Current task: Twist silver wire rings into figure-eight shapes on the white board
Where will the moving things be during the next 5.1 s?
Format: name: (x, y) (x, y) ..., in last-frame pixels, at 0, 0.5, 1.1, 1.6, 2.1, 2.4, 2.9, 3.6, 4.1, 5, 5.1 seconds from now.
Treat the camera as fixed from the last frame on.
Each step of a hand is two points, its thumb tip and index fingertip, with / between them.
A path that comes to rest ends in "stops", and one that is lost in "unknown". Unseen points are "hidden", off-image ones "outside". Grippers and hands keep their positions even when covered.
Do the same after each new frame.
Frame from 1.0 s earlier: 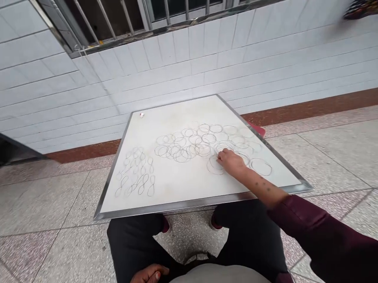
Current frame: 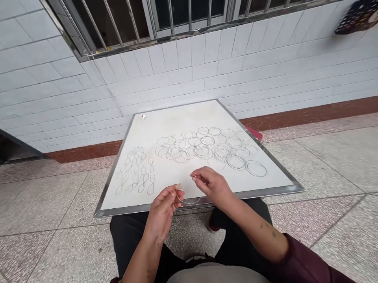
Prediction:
silver wire ring: (189, 191) (179, 204) (176, 220) (182, 219) (183, 215) (182, 211) (183, 215) (184, 218) (175, 211) (171, 212) (171, 212)
left hand: (176, 190)/(180, 187) (166, 203)/(169, 199) (163, 211)/(167, 212) (171, 219)/(174, 211) (176, 222)/(178, 213) (171, 214)/(175, 210) (174, 214)/(177, 215) (175, 219)/(175, 216) (164, 212)/(161, 210) (165, 212)/(165, 210) (164, 212)/(165, 209)
right hand: (195, 178)/(192, 178) (184, 190)/(178, 189) (177, 202)/(169, 201) (181, 201)/(173, 200) (183, 198)/(174, 197) (184, 198)/(175, 198) (181, 203)/(174, 203) (178, 205)/(174, 201) (185, 199)/(182, 199) (177, 209)/(177, 210) (178, 206)/(178, 208)

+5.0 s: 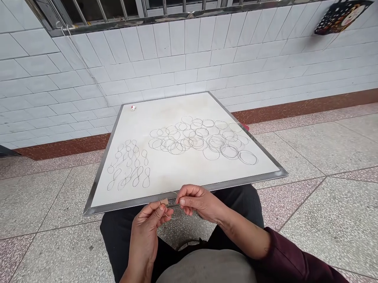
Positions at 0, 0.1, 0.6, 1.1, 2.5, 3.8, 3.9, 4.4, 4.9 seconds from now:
left hand: (166, 205)/(165, 203) (165, 205)/(164, 202) (166, 206)/(164, 201) (171, 208)/(171, 208) (175, 208)/(177, 204) (173, 204)/(176, 197) (173, 204)/(175, 196) (174, 204)/(173, 193) (174, 203)/(172, 192)
right hand: (178, 201)/(178, 202) (179, 198)/(178, 200) (182, 198)/(180, 200) (172, 206)/(175, 204) (175, 211)/(177, 206) (172, 207)/(177, 202) stops

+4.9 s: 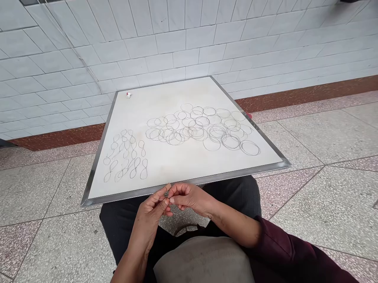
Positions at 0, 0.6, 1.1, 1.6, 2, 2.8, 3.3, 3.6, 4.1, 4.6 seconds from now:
left hand: (171, 197)/(169, 185) (167, 193)/(164, 181) (168, 194)/(163, 183) (168, 194)/(159, 183) (166, 193)/(156, 183) (166, 193)/(158, 183) (165, 191)/(158, 182) (165, 191)/(157, 183) (167, 193)/(159, 182) (166, 194)/(155, 181)
right hand: (168, 201)/(171, 199) (169, 194)/(171, 195) (167, 196)/(168, 194) (168, 197)/(170, 193) (167, 198)/(168, 198) (170, 201)/(167, 204) (170, 200)/(165, 203) (167, 206)/(171, 197) (171, 209)/(170, 207) (166, 215)/(168, 210)

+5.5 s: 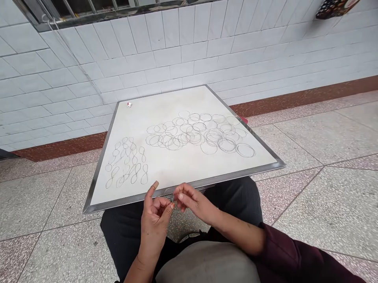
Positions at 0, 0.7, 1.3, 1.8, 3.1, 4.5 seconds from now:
silver wire ring: (174, 200) (175, 200) (173, 199) (171, 201) (166, 194) (165, 196)
left hand: (173, 202)/(157, 183) (175, 203)/(161, 187) (172, 201)/(162, 192) (172, 204)/(161, 196) (168, 198)/(162, 190) (169, 199)/(162, 191)
right hand: (177, 196)/(175, 197) (175, 187)/(179, 195) (176, 188)/(177, 195) (173, 189)/(173, 194) (169, 197)/(169, 196) (171, 204)/(164, 197)

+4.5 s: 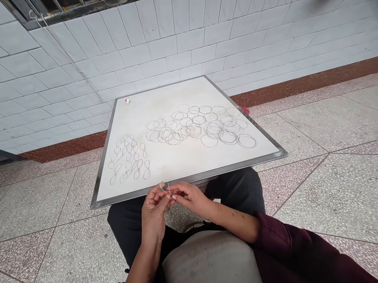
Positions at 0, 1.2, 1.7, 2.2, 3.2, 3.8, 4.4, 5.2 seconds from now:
right hand: (173, 197)/(166, 191) (173, 196)/(168, 194) (173, 193)/(170, 194) (172, 194)/(170, 195) (174, 196)/(173, 200) (174, 198)/(174, 204) (176, 199)/(174, 204) (176, 191)/(176, 195)

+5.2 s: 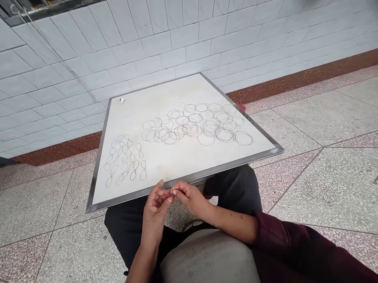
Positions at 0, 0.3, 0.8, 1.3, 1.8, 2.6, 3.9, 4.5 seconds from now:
right hand: (172, 192)/(173, 196) (171, 191)/(173, 194) (171, 192)/(171, 192) (171, 195)/(170, 194) (172, 196)/(167, 190) (172, 198)/(168, 192) (171, 196)/(172, 195) (172, 195)/(175, 195)

